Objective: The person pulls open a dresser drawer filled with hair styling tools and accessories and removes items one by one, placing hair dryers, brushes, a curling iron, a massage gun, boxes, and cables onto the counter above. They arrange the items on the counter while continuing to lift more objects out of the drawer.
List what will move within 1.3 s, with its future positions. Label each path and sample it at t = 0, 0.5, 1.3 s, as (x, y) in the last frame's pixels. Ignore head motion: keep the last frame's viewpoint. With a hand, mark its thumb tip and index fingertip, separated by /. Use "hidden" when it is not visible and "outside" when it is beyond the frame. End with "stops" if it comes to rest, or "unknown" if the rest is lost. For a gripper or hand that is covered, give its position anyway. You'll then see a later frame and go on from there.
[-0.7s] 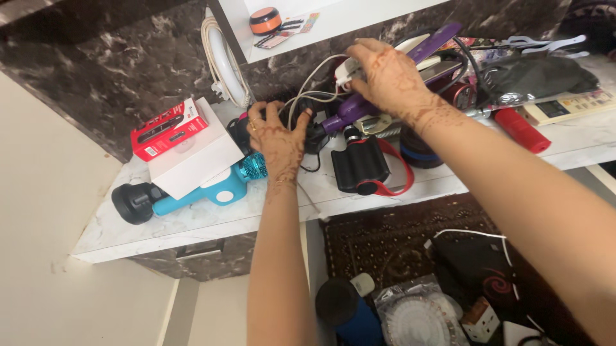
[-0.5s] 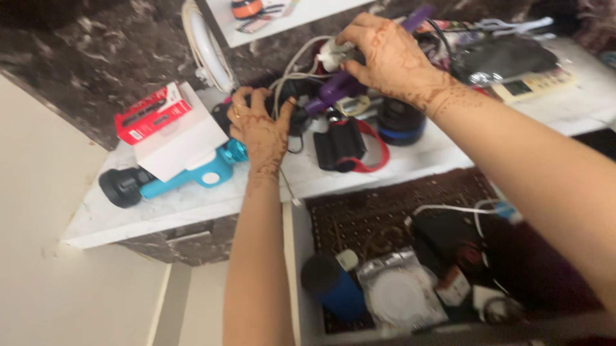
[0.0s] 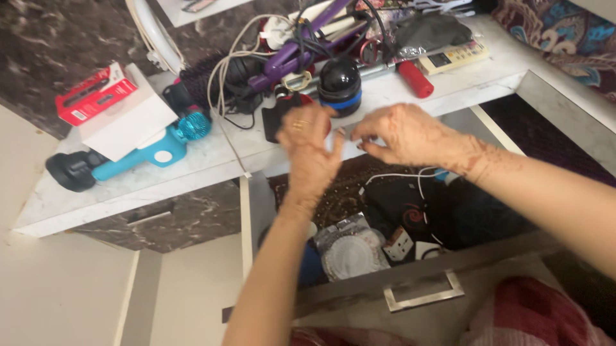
left hand: (339, 136)/(332, 117) (379, 231)/(376, 220) (376, 197)/(372, 189)
right hand: (369, 147)/(359, 138) (396, 215)/(402, 219) (385, 194)/(375, 192)

